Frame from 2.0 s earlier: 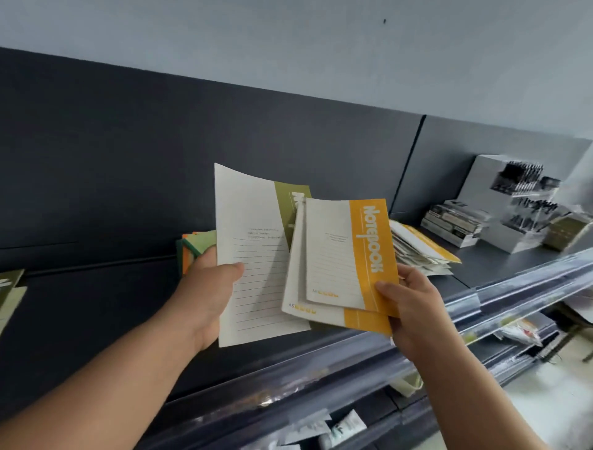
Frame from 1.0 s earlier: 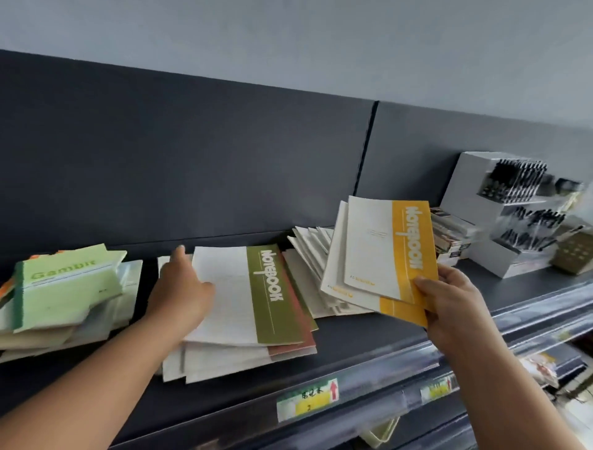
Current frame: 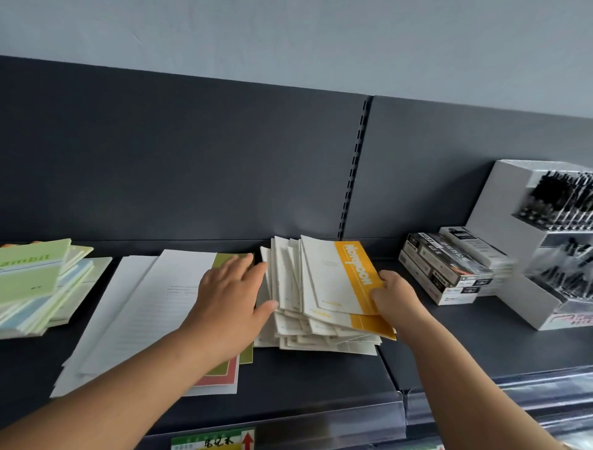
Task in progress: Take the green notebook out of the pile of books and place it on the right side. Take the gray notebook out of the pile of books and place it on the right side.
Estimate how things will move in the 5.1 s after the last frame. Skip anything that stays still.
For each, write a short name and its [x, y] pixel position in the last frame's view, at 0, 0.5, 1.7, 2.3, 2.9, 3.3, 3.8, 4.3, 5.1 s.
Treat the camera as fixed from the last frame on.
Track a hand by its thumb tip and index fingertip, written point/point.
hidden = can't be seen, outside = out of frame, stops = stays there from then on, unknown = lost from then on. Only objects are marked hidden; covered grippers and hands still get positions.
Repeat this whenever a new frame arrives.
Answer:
white notebooks with orange band: [341, 281] [345, 283] [319, 272] [336, 285] stops
left hand: [277, 290]/[267, 250] [291, 284]/[279, 246] [267, 287]/[254, 250] outside outside outside outside outside outside
right hand: [379, 292]/[374, 274] [371, 280]/[375, 269] [320, 280]/[322, 262] [70, 308]/[93, 264] outside outside outside outside outside

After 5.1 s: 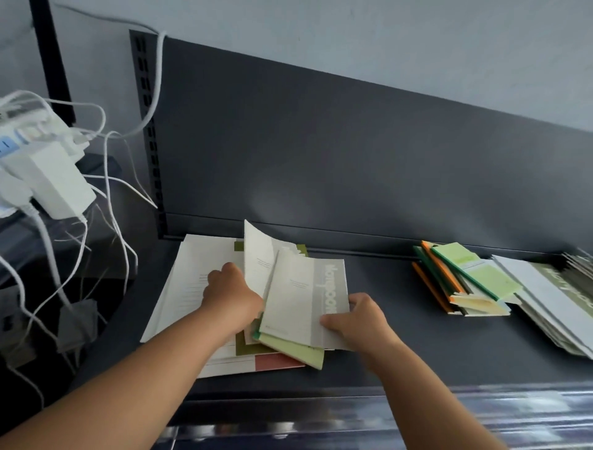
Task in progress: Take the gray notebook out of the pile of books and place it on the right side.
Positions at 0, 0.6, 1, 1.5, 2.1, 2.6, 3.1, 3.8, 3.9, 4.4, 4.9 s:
bunch of gray notebooks: [301, 297] [305, 283] [346, 272] [466, 284] [465, 268] [428, 212] [488, 226] outside outside outside outside
small light green Gambit notebook: [295, 348] [308, 344] [351, 340] [486, 366] [509, 339] [484, 264] [475, 271] stops
left hand: [258, 307]/[241, 279] [277, 300]/[276, 275] [320, 270]/[320, 258] [448, 283]/[453, 281] [472, 286]/[476, 275] [433, 229]/[432, 217] [487, 234]/[482, 220] outside outside outside outside
right hand: [322, 316]/[336, 305] [327, 312]/[344, 299] [374, 308]/[373, 297] [504, 324]/[507, 310] [555, 345]/[545, 320] [520, 279]/[514, 266] [567, 256]/[543, 264] outside outside outside outside

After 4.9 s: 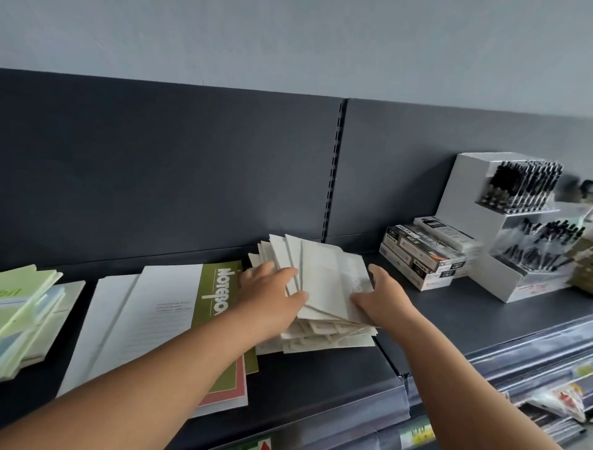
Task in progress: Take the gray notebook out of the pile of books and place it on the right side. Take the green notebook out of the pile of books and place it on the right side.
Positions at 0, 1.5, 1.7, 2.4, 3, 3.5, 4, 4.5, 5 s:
right hand: [353, 294]/[368, 267] outside unknown

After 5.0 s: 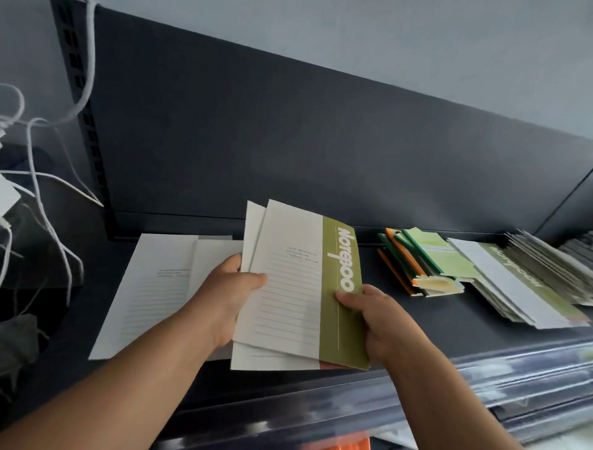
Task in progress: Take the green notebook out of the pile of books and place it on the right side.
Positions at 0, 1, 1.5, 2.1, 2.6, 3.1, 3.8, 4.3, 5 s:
pair of green-banded and red-banded notebooks: [301, 286] [503, 276] [455, 242] [380, 222] [429, 226] [510, 255] [496, 284] [491, 281] [491, 281]
small blue Gambit notebook: hidden [551, 326] [496, 295] [454, 252] [444, 250] [435, 249] stops
left hand: [266, 278]/[272, 262] [500, 250]/[519, 266] [452, 235]/[461, 236] [381, 209]/[383, 208] [428, 215]/[432, 214] [511, 246]/[516, 239] [533, 279]/[510, 255] [556, 258]/[534, 228] [513, 243]/[487, 211]
right hand: [332, 296]/[334, 295] [566, 335]/[555, 317] [524, 294]/[514, 288] [481, 270]/[476, 265] [513, 238]/[491, 248] [569, 264]/[566, 259] [552, 286]/[542, 267] [568, 268]/[553, 251] [538, 245]/[518, 224]

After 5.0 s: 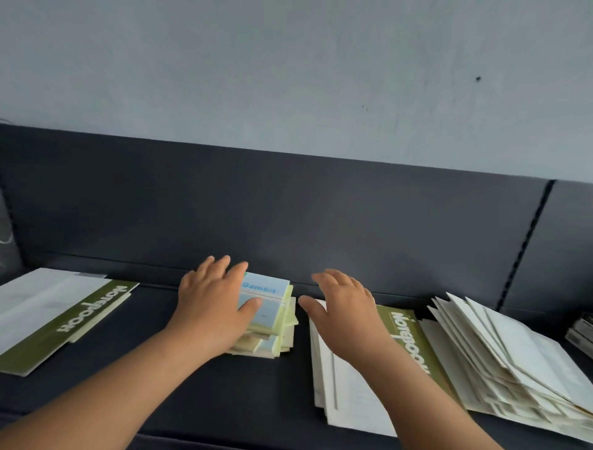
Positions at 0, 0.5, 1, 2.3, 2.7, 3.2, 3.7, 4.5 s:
white notebook with olive green band: [56, 320] [56, 320] [56, 320] [84, 302] [36, 325] [18, 320] [52, 289] outside
large white notebook with gray band: [23, 292] [23, 292] [23, 292] outside outside outside [7, 268] [314, 305]
small light yellow Gambit notebook: [100, 317] [100, 317] hidden hidden hidden hidden [162, 281] outside
left hand: [261, 286]/[244, 249] [65, 274]/[61, 243] outside outside outside outside [1, 276]/[5, 257] [317, 390]/[313, 366]
right hand: [301, 292]/[311, 269] [104, 285]/[133, 262] [43, 314]/[82, 307] [95, 292]/[97, 292] [52, 309]/[58, 313] [68, 303]/[63, 301] [107, 299]/[103, 304] outside

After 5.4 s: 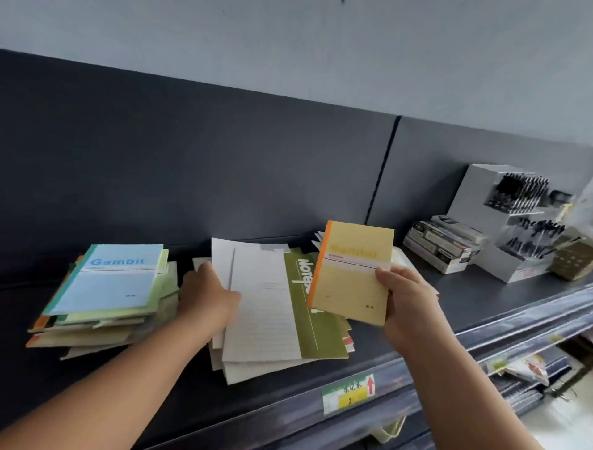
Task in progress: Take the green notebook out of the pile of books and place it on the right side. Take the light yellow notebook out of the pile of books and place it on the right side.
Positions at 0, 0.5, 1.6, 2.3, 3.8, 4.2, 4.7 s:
small blue Gambit notebook: [108, 278] [108, 278] [108, 278] [10, 220] hidden hidden hidden
white notebook with olive green band: [278, 302] [266, 307] stops
small light yellow Gambit notebook: [352, 272] [224, 271] [110, 282] outside outside outside outside
stack of small colorful notebooks: [100, 323] [100, 323] [115, 329] outside outside outside outside
left hand: [234, 295]/[220, 278] [136, 271]/[105, 248] [99, 272]/[104, 287] outside outside outside outside
right hand: [374, 271]/[373, 269] [249, 262]/[248, 246] [112, 275]/[124, 282] outside/[31, 244] outside outside outside

